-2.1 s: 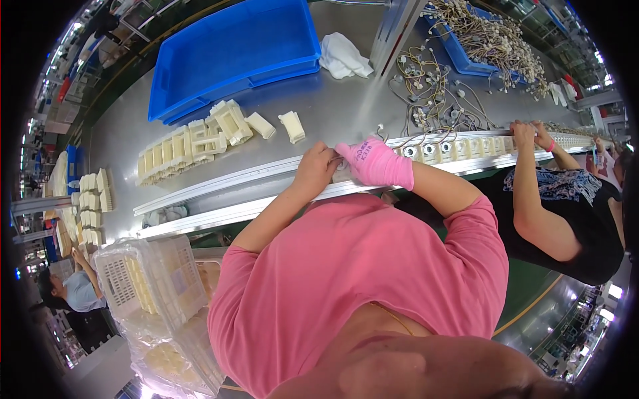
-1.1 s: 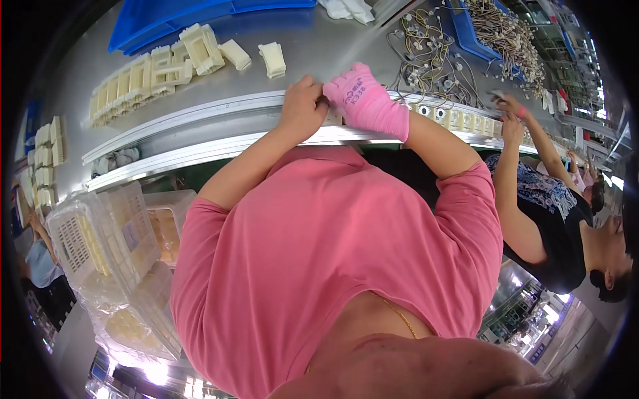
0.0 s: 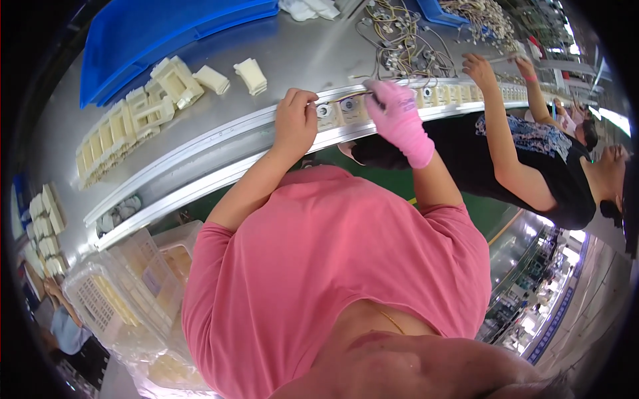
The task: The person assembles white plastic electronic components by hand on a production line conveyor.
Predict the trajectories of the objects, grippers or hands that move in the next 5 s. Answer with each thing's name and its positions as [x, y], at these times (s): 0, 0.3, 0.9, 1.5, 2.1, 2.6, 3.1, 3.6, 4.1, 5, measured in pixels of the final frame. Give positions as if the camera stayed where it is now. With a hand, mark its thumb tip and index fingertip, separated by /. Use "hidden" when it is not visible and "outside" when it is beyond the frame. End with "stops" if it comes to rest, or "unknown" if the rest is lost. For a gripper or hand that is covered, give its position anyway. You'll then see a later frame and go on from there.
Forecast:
white plastic housing frame: [153, 112] [153, 112] [153, 112] [157, 99] [148, 99] [167, 102] [154, 111] [164, 157] [212, 148] [212, 148]
white plastic housing frame: [178, 82] [178, 82] [178, 82] [178, 82] [178, 82] [178, 82] [178, 82] [178, 82] [183, 79] [171, 95]
small white plastic flap: hidden hidden hidden hidden [254, 69] [197, 99] [184, 104] hidden hidden hidden
small white plastic flap: hidden hidden hidden hidden hidden hidden hidden hidden [249, 74] [182, 100]
white housing with wired socket: [324, 114] [317, 116] [317, 115] [339, 110] stops
left hand: [311, 105]/[315, 100] [309, 107]/[312, 103] [311, 112]/[309, 97] [173, 98]/[173, 84] [150, 89]/[147, 82] [178, 88]/[191, 82] [176, 91]/[191, 79] [207, 122]/[222, 116] [167, 63]/[165, 54] [170, 94]/[183, 77]
right hand: [371, 97]/[368, 79] [335, 108]/[339, 75] [367, 97]/[378, 68] [266, 91]/[261, 66] [257, 76]/[263, 57] [193, 100]/[203, 94] [190, 109]/[187, 79] [204, 135]/[194, 95] [254, 76]/[262, 59] [186, 111]/[189, 79]

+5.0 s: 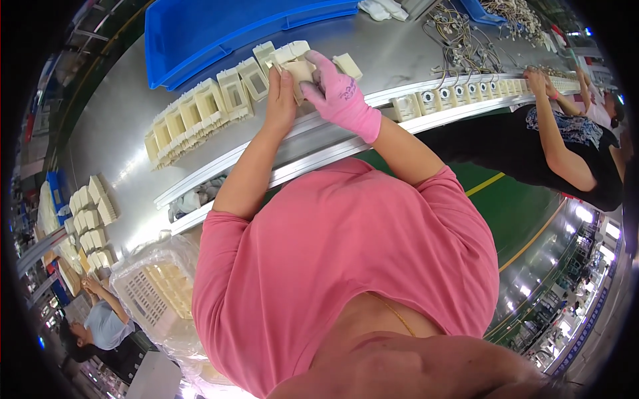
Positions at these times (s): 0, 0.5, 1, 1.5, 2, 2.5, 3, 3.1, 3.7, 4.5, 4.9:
white plastic housing frame: [294, 69] [304, 83] [382, 111] [390, 112] stops
white plastic housing frame: hidden [273, 71] [283, 75] [280, 78] [269, 65] [293, 68] [299, 71] [303, 77] [363, 121] stops
white plastic housing frame: [267, 57] [267, 57] [267, 57] [267, 57] [267, 57] [267, 57] [267, 57] [267, 57] [264, 63] [264, 47] [289, 63]
small white plastic flap: hidden hidden hidden [341, 65] [327, 64] [302, 75] [300, 79] hidden hidden hidden hidden
small white plastic flap: hidden hidden hidden hidden hidden hidden hidden hidden hidden [341, 67] [314, 72]
left hand: [284, 70]/[289, 59] [306, 78]/[312, 73] [289, 78]/[295, 70] [288, 85]/[288, 83] [265, 48]/[263, 48] [285, 62]/[294, 60] [292, 67]/[301, 62] [302, 69]/[309, 66] [276, 65]/[271, 50] [256, 34]/[256, 20] [283, 57]/[288, 55]
right hand: [304, 88]/[309, 58] [319, 84]/[308, 52] [361, 104]/[362, 91] [341, 70]/[345, 60] [328, 65]/[326, 64] [304, 78]/[307, 61] [305, 89]/[299, 61] [313, 86]/[304, 60] [340, 119]/[339, 101] [342, 75]/[348, 62] [318, 63]/[324, 70]

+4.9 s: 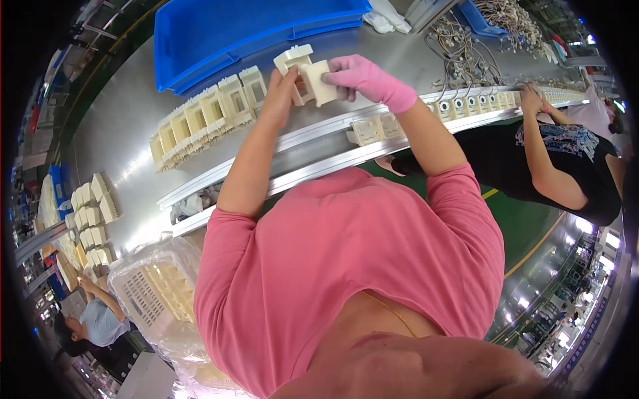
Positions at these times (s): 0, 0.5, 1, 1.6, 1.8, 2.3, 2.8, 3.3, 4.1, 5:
white plastic housing frame: [297, 73] [306, 73] [320, 101] [348, 138] stops
white plastic housing frame: [255, 89] [255, 89] [255, 89] [257, 90] [259, 91] [269, 60] [296, 74] [300, 79] [318, 140] [324, 146]
white plastic housing frame: [236, 100] [236, 100] [236, 100] [236, 100] [236, 100] [236, 100] [236, 100] [236, 100] [238, 103] [269, 75]
small white plastic flap: hidden hidden hidden hidden [355, 83] [346, 70] [300, 79] [301, 85] hidden hidden
left hand: [291, 67]/[296, 65] [293, 71]/[304, 64] [322, 99]/[331, 96] [256, 75]/[255, 61] [254, 74]/[256, 67] [265, 52]/[268, 47] [286, 72]/[295, 68] [296, 76]/[306, 72] [234, 84]/[231, 72] [266, 68]/[270, 69]
right hand: [325, 74]/[330, 82] [316, 85]/[317, 58] [328, 96]/[317, 71] [324, 112]/[323, 95] [337, 76]/[342, 65] [343, 65]/[348, 62] [304, 79]/[309, 61] [310, 92]/[301, 66] [294, 153]/[296, 131] [302, 75]/[303, 77]

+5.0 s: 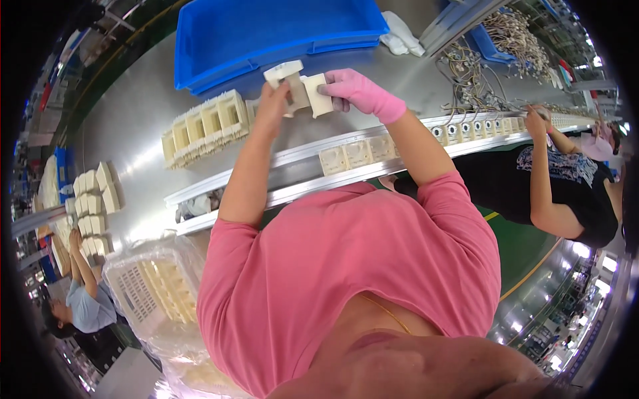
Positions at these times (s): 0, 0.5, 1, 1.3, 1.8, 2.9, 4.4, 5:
white plastic housing frame: [288, 86] [309, 88] [314, 98] [303, 149] [311, 166] stops
white plastic housing frame: hidden [263, 113] [263, 113] [263, 113] [263, 113] [292, 90] [278, 169] [285, 171]
small white plastic flap: hidden hidden hidden hidden [319, 91] [306, 97] hidden hidden
left hand: [284, 79]/[288, 80] [298, 86]/[308, 80] [317, 97]/[323, 93] [300, 136]/[310, 137] [290, 150]/[299, 134] [284, 87]/[287, 89] [266, 164]/[269, 143] [277, 187]/[276, 159]
right hand: [319, 89]/[319, 92] [315, 100]/[323, 75] [330, 93]/[321, 67] [312, 139]/[295, 122] [309, 104]/[314, 95] [308, 100]/[314, 101] [272, 161]/[275, 146] [274, 132]/[277, 125]

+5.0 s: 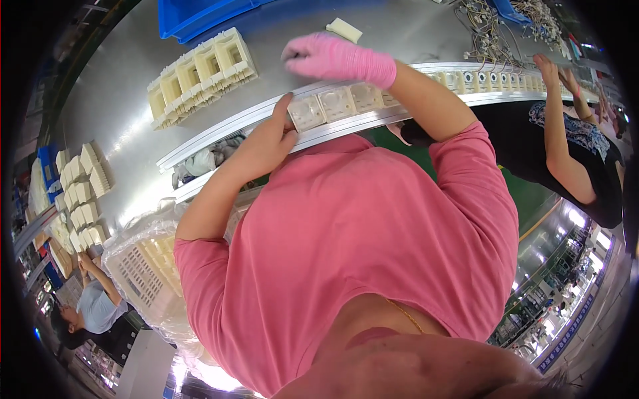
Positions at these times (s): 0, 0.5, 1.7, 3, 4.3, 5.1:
white plastic housing frame: [235, 58] [237, 65] [287, 30] [280, 125] stops
white plastic housing frame: hidden hidden [233, 55] [237, 61] [271, 34] [275, 36]
small white plastic flap: hidden [337, 28] [292, 39] hidden hidden hidden
small white plastic flap: hidden hidden [351, 32] [346, 33] [288, 40] [279, 43]
left hand: [295, 133]/[292, 100] [234, 59]/[249, 55] [274, 29]/[287, 21] [237, 58]/[248, 41] [269, 30]/[279, 27] [261, 32]/[279, 21]
right hand: [289, 69]/[290, 62] [344, 40]/[340, 20] [298, 45]/[302, 16] [336, 26]/[339, 16] [289, 34]/[294, 27] [285, 53]/[281, 25]

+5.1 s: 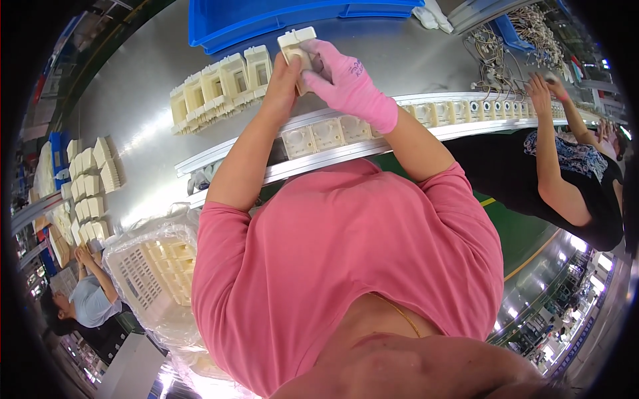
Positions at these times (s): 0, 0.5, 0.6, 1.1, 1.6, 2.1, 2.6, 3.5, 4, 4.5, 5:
white plastic housing frame: [300, 58] [279, 125] [267, 145] [272, 148] [268, 152] [278, 155] [291, 156] [281, 157] [278, 150] stops
stack of white plastic flaps: [110, 177] [110, 177] [110, 177] [110, 177] [110, 177] [108, 177] [117, 175] [140, 167] [267, 78] [335, 54] [336, 54]
left hand: [286, 53]/[301, 44] [281, 114]/[292, 116] [271, 131]/[273, 113] [251, 138]/[250, 123] [214, 134]/[217, 121] [113, 183]/[107, 169] [112, 186]/[107, 167] [154, 173]/[127, 162] [278, 80]/[257, 59] [339, 80]/[335, 68] [165, 91]/[171, 83]
right hand: [307, 74]/[305, 48] [293, 123]/[265, 97] [261, 143]/[249, 123] [296, 126]/[291, 114] [288, 177]/[255, 156] [293, 167]/[268, 145] [309, 165]/[281, 145] [294, 171]/[269, 150] [281, 74]/[286, 43] [341, 34]/[345, 29] [345, 24]/[354, 22]

